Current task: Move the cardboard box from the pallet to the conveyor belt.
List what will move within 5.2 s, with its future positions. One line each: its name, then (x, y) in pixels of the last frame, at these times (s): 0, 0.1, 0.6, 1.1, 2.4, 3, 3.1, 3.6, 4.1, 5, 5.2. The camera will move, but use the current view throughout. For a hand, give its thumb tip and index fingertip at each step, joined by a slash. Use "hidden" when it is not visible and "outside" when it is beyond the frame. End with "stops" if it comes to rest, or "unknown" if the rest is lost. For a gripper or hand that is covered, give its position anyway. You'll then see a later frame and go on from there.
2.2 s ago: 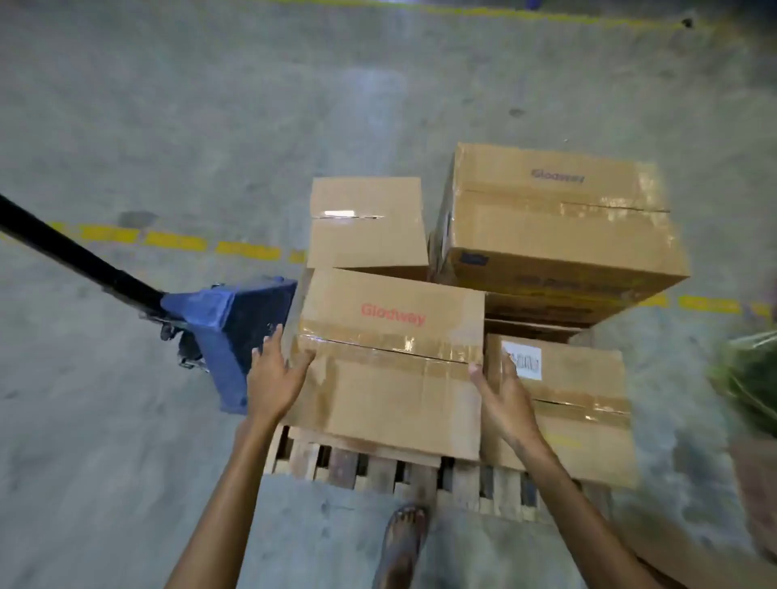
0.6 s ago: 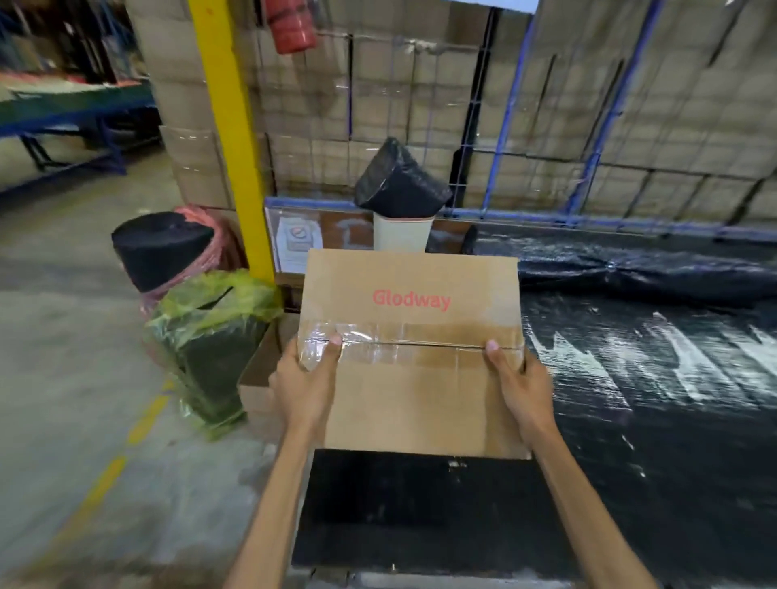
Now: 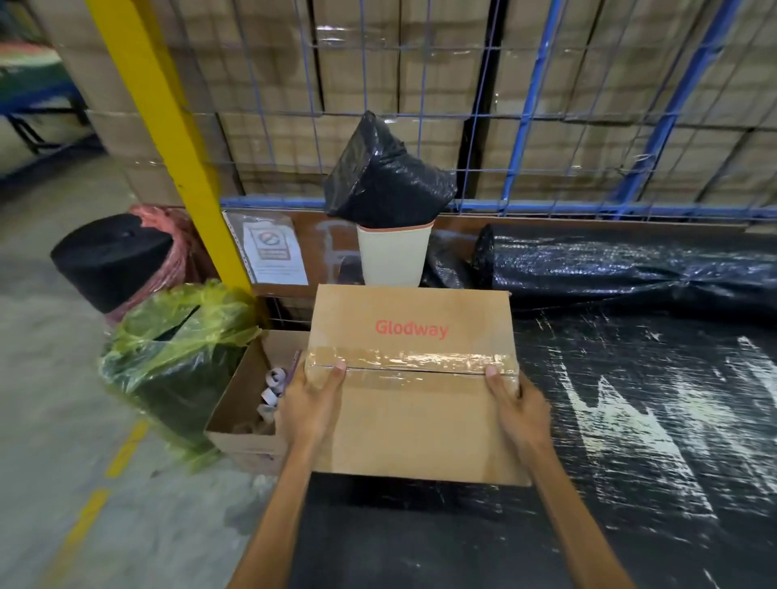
Glodway cardboard box with red print: (413, 381) (409, 362) (406, 358) (399, 417) stops
left hand: (339, 360)/(316, 360) (342, 342)/(321, 345) (348, 337)/(334, 337) outside/(147, 581) unknown
right hand: (490, 364)/(492, 370) (481, 347)/(492, 350) (463, 339)/(483, 350) (222, 551)/(239, 485) outside unknown

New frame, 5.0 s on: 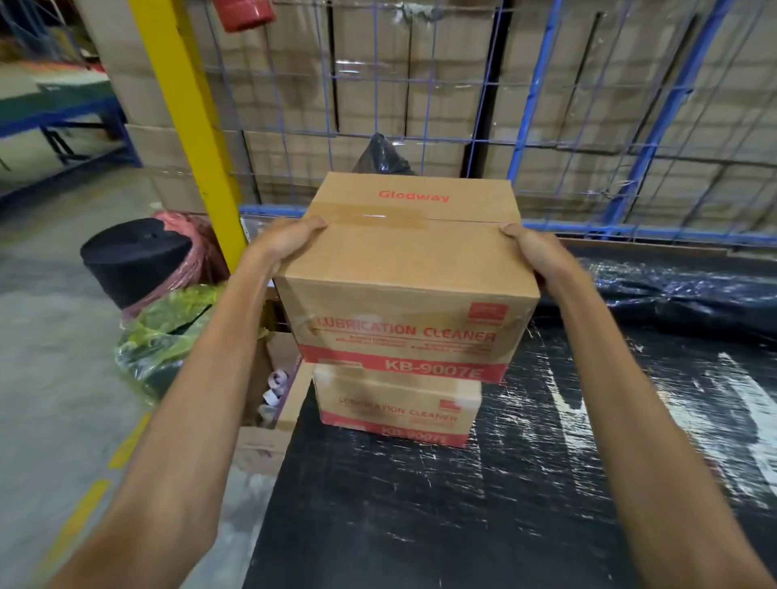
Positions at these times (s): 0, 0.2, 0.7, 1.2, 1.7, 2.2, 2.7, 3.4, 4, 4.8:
Glodway cardboard box with red print: (410, 273) (406, 292) (409, 301) (402, 354) stops
left hand: (326, 217)/(321, 238) (337, 237)/(326, 255) (337, 245)/(331, 262) (136, 390)/(125, 375) unknown
right hand: (500, 224)/(501, 241) (486, 246)/(488, 267) (486, 260)/(492, 279) (215, 368)/(231, 325) outside unknown

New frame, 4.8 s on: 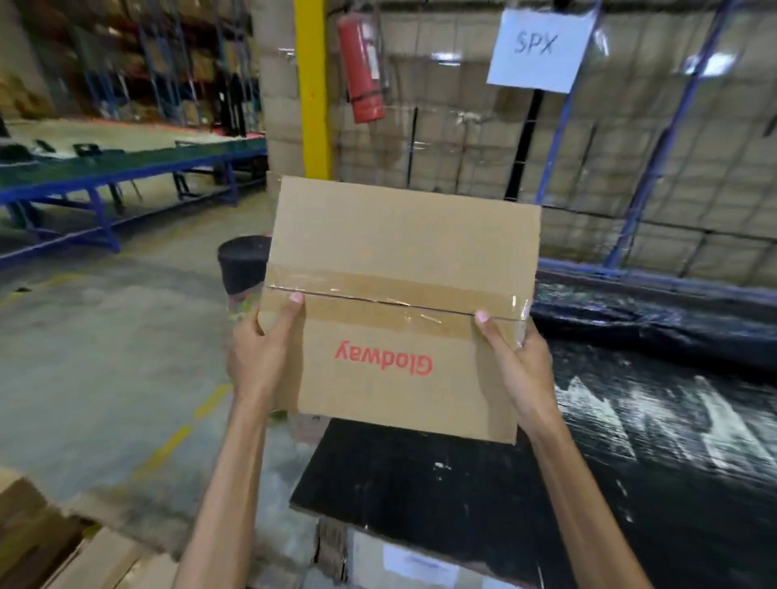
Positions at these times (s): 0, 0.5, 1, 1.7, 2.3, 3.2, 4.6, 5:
Glodway cardboard box with red print and a torn patch: (403, 306) (501, 220) (475, 178) (461, 233) (449, 230) stops
cardboard box with yellow print and white label: outside outside outside outside outside outside outside (206, 433)
left hand: (293, 295)/(288, 310) (417, 183)/(403, 197) (419, 129)/(410, 146) (416, 171)/(405, 185) (391, 167)/(390, 185) outside outside (102, 454)/(90, 457)
right hand: (481, 312)/(490, 303) (595, 213)/(593, 224) (543, 147)/(542, 164) (511, 186)/(509, 196) (515, 160)/(530, 163) (52, 473)/(61, 443) (111, 534)/(131, 538) (245, 403)/(262, 413)

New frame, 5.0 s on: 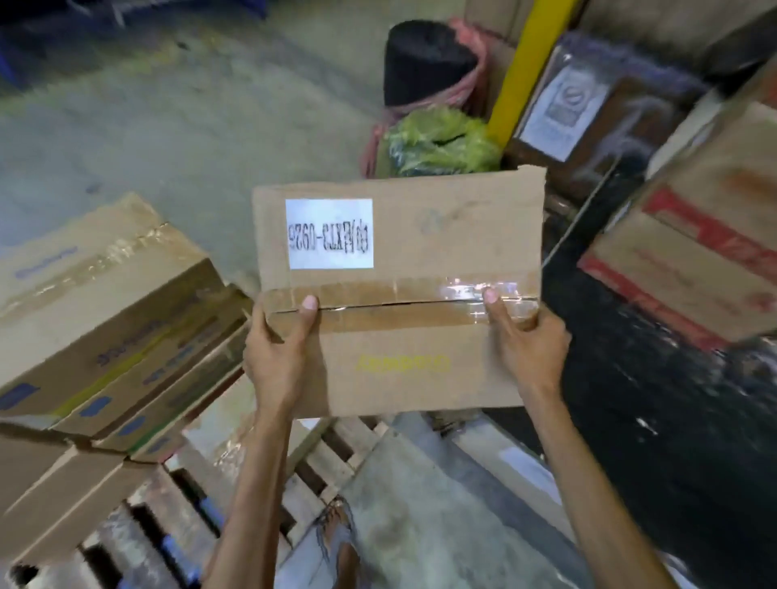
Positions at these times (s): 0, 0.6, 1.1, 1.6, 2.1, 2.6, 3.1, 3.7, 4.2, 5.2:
cardboard box with yellow print and white label: (401, 295) outside outside outside outside outside outside stops
cardboard box with yellow print and white label: (228, 431) (228, 431) (228, 431) (228, 431) (228, 431) (228, 431) (228, 431) (228, 431) (228, 431) (269, 417)
left hand: (310, 299)/(291, 291) outside outside outside outside outside outside/(768, 392) outside/(265, 581) (224, 523)/(209, 519) (229, 442)/(232, 452)
right hand: (489, 292)/(498, 309) outside outside outside outside outside outside (364, 550)/(365, 485) (310, 447)/(308, 413) (284, 385)/(294, 386)

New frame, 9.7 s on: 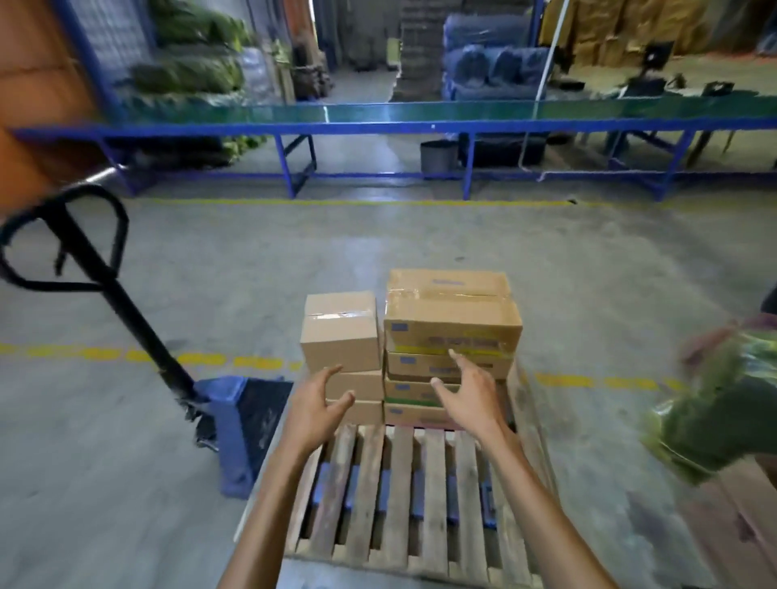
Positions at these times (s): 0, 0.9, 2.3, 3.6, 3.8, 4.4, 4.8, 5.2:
plain cardboard box: (341, 330) (334, 315) (351, 349) (367, 437) (369, 434) (382, 461) (470, 459) (708, 565)
left hand: (351, 398)/(339, 370) (307, 305)/(297, 304) (323, 344)/(314, 363) (350, 475)/(340, 461) (351, 475)/(341, 468) (360, 436)/(349, 452) (432, 392)/(419, 409) (670, 417)/(628, 434)
right hand: (433, 378)/(452, 351) (349, 310)/(361, 303) (360, 346)/(383, 354) (387, 463)/(405, 446) (385, 464)/(401, 449) (402, 441)/(422, 456) (499, 437)/(524, 471) outside

